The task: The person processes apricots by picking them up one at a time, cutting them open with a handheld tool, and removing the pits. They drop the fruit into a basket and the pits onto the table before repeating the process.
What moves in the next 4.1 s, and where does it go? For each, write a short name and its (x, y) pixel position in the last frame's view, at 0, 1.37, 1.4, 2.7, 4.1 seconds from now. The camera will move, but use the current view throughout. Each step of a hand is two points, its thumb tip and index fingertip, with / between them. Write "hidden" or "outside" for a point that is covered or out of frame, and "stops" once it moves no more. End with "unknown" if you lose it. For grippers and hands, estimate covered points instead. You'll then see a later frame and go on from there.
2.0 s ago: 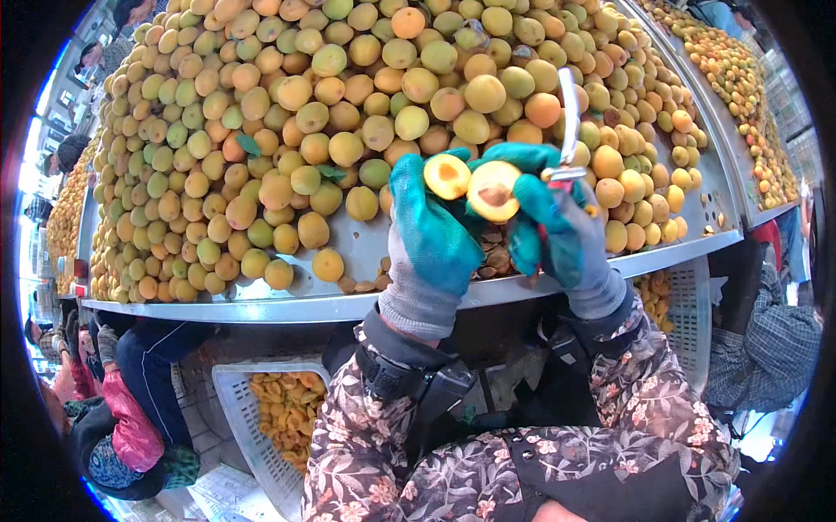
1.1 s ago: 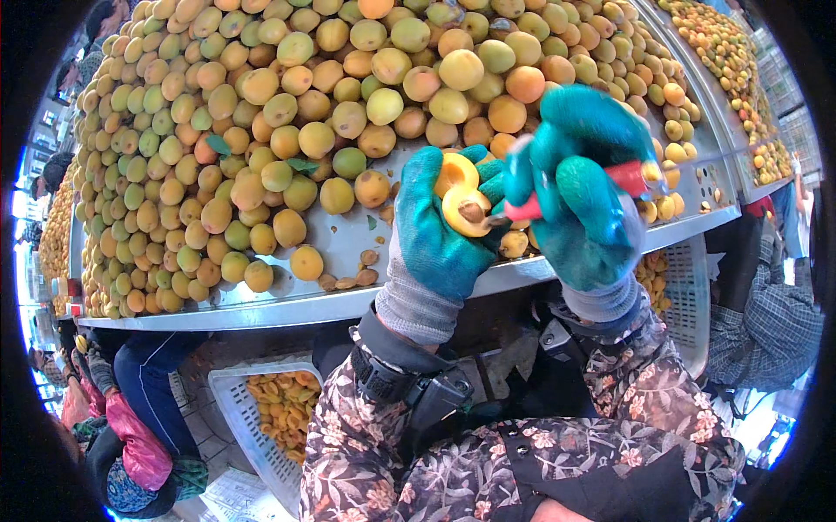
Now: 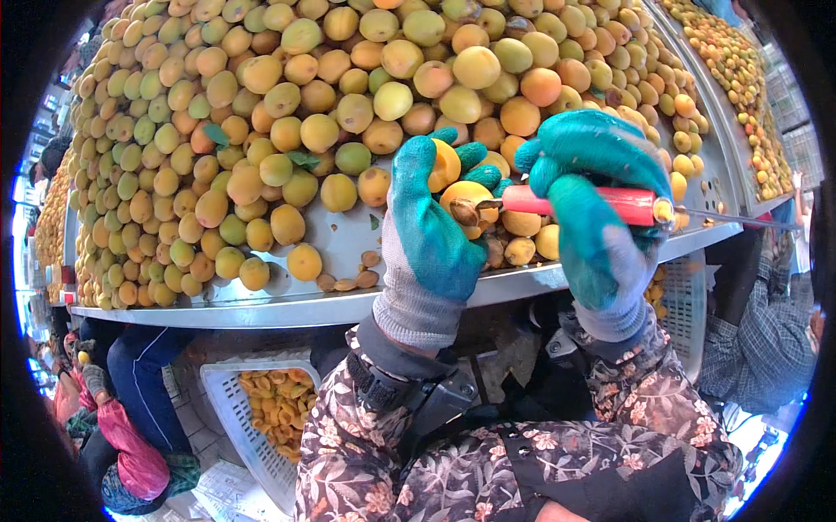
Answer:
red-handled curved pitting knife: (624, 206) (569, 150) (567, 152) (599, 166) (584, 191)
yellow-orange apricot: (457, 193) (426, 174) (423, 173) (424, 173) (217, 385)
left hand: (476, 174)/(452, 145) (421, 157)/(412, 127) (420, 160)/(411, 127) (427, 174)/(413, 112) (220, 373)/(195, 343)
right hand: (581, 200)/(566, 148) (516, 175)/(517, 152) (513, 174)/(513, 152) (538, 172)/(537, 140) (538, 214)/(532, 172)

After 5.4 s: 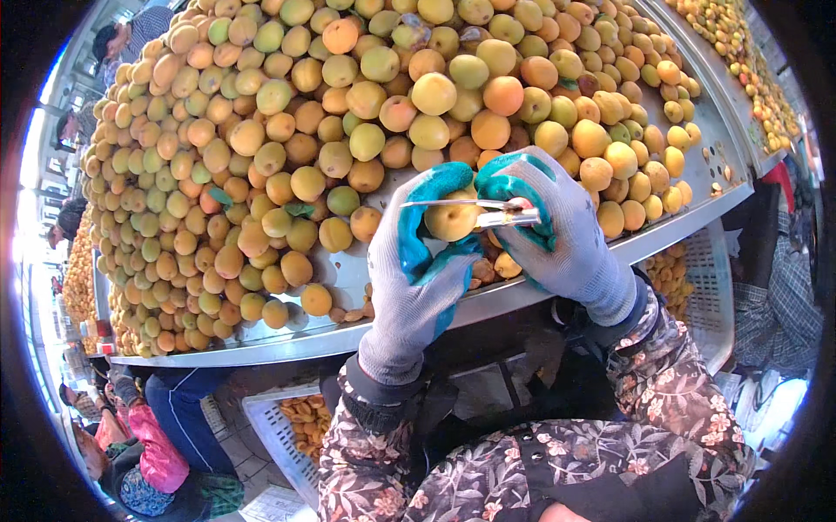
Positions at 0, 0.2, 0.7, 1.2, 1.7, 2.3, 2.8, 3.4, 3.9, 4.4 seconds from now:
red-handled curved pitting knife: (513, 209) (498, 218) (495, 239) (464, 213) (513, 224) (508, 233) (498, 222) (508, 230) (512, 231) (520, 218)
yellow apricot: (452, 215) (444, 225) (452, 250) (434, 224) (404, 230) (410, 243) (408, 233) (436, 234) (443, 231) (463, 218)
left hand: (476, 257)/(455, 177) (459, 257)/(450, 189) (466, 275)/(459, 223) (441, 243)/(420, 179) (426, 255)/(422, 188) (430, 271)/(433, 210) (433, 249)/(417, 189) (454, 258)/(444, 193) (454, 260)/(436, 190) (484, 243)/(455, 181)
right hand: (505, 223)/(503, 190) (488, 233)/(483, 198) (488, 253)/(484, 215) (472, 253)/(454, 228) (498, 232)/(491, 200) (501, 235)/(492, 206) (498, 220)/(499, 201) (510, 232)/(505, 207) (516, 237)/(515, 212) (521, 226)/(525, 206)

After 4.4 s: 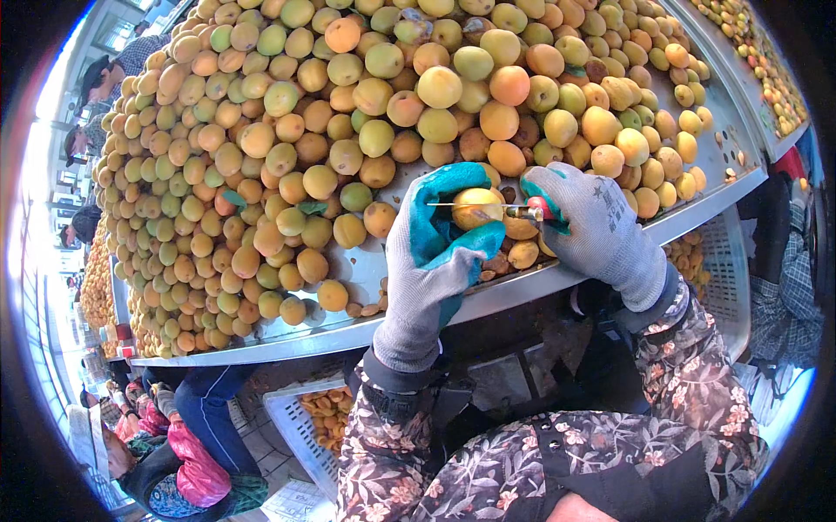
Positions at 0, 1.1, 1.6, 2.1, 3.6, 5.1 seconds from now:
red-handled curved pitting knife: (534, 209) (528, 208) (555, 223) (594, 170) (576, 181) (555, 162)
yellow apricot: (477, 210) (462, 201) (500, 223) (512, 197) (492, 188) hidden
yellow-orange apricot: (333, 295) (333, 295) (333, 295) (333, 295) (333, 295) (349, 259)
left hand: (499, 234)/(467, 174) (472, 202)/(465, 164) (480, 214)/(475, 160) (473, 205)/(504, 198) (435, 195)/(478, 194) (365, 274)/(331, 246)
right hand: (536, 216)/(538, 196) (528, 221)/(527, 194) (529, 247)/(496, 191) (563, 204)/(546, 151) (527, 200)/(524, 140) (531, 184)/(508, 161)

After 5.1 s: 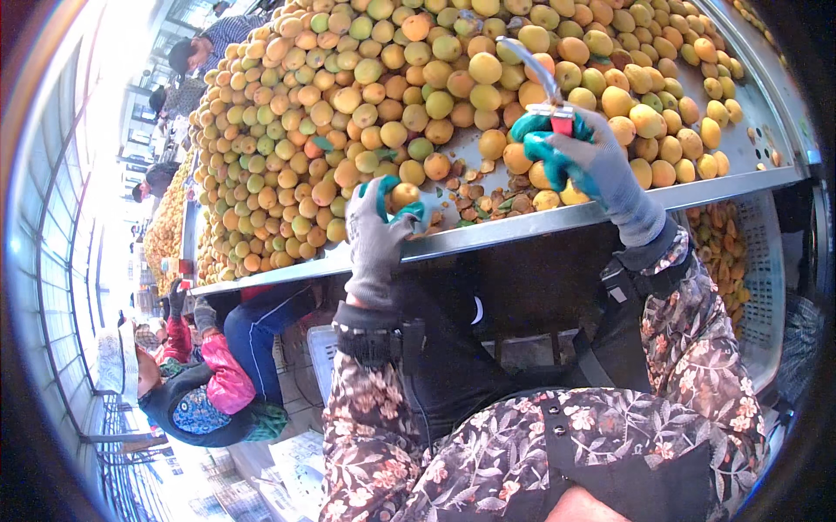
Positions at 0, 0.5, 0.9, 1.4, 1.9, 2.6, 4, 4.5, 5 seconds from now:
red-handled curved pitting knife: (562, 120) (551, 154) (538, 169) (528, 164) (506, 147) (568, 147) (556, 149) (566, 166) (563, 165)
yellow-orange apricot: (405, 197) (500, 156) (504, 178) (498, 169) (486, 156) (487, 164) (470, 169) stops
left hand: (416, 212)/(393, 187) (525, 176)/(507, 121) (518, 189)/(499, 137) (504, 177)/(483, 138) (486, 168)/(470, 129) (500, 176)/(487, 128) (480, 175)/(456, 127) (481, 178)/(468, 128) (464, 175)/(473, 127)
right hand: (539, 134)/(526, 120) (537, 173)/(533, 145) (528, 183)/(521, 153) (508, 173)/(515, 160) (501, 167)/(495, 165) (527, 163)/(530, 136) (533, 161)/(528, 142) (545, 180)/(545, 153) (539, 181)/(539, 156)

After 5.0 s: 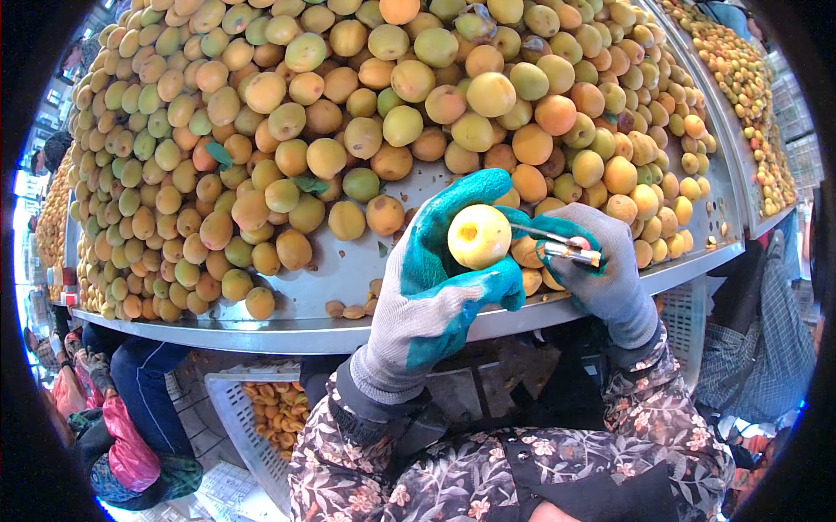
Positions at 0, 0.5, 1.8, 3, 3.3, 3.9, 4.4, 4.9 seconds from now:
red-handled curved pitting knife: (576, 247) (571, 244) (557, 249) (555, 263) (556, 251) (562, 253) (555, 248) (615, 251)
yellow-orange apricot: (479, 236) (481, 230) (472, 240) (504, 258) (513, 248) (512, 236) (519, 228) (509, 212)
left hand: (506, 282)/(493, 186) (504, 271)/(475, 176) (489, 261)/(476, 194) (517, 293)/(506, 218) (520, 278)/(512, 201) (528, 262)/(511, 186) (526, 239)/(523, 181) (496, 243)/(504, 190)
right hand: (543, 258)/(546, 226) (544, 254)/(545, 222) (547, 256)/(543, 216) (546, 262)/(545, 236) (551, 256)/(551, 226) (560, 266)/(567, 235) (555, 256)/(556, 226) (567, 260)/(579, 179)

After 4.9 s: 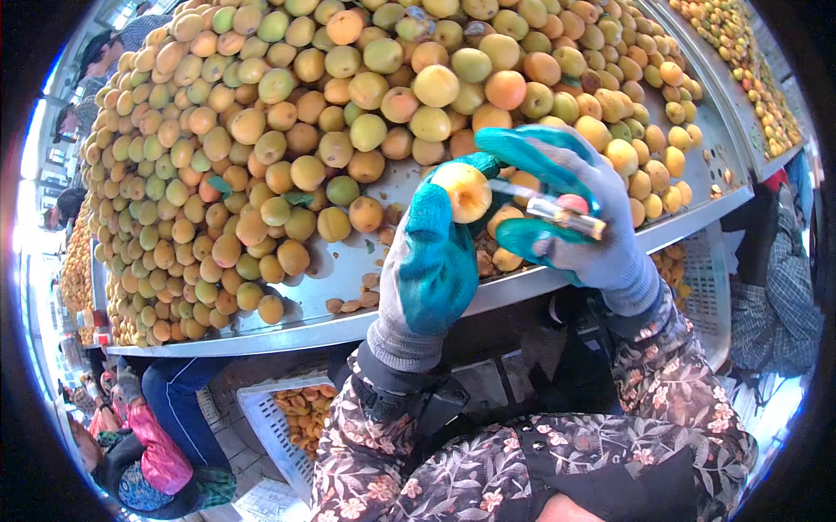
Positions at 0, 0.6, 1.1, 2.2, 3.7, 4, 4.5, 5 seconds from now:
red-handled curved pitting knife: (568, 209) (510, 256) (554, 151) (610, 189) (580, 153) (570, 162) stops
yellow-orange apricot: (460, 192) (471, 229) (444, 186) (449, 229) (357, 219) hidden hidden hidden
blemished orange apricot: (366, 214) (366, 214) (366, 214) (366, 214) (366, 214) (366, 214) (367, 209) (443, 210)
left hand: (453, 223)/(451, 172) (449, 203)/(480, 207) (403, 180)/(428, 169) (476, 236)/(443, 181) (327, 186)/(359, 170) (233, 388)/(231, 378) (378, 225)/(339, 209) (434, 236)/(413, 183)
right hand: (520, 228)/(507, 143) (487, 252)/(467, 196) (494, 185)/(476, 163) (570, 205)/(558, 151) (533, 166)/(526, 148) (527, 177)/(521, 158) (527, 181)/(520, 158) (536, 185)/(529, 150)

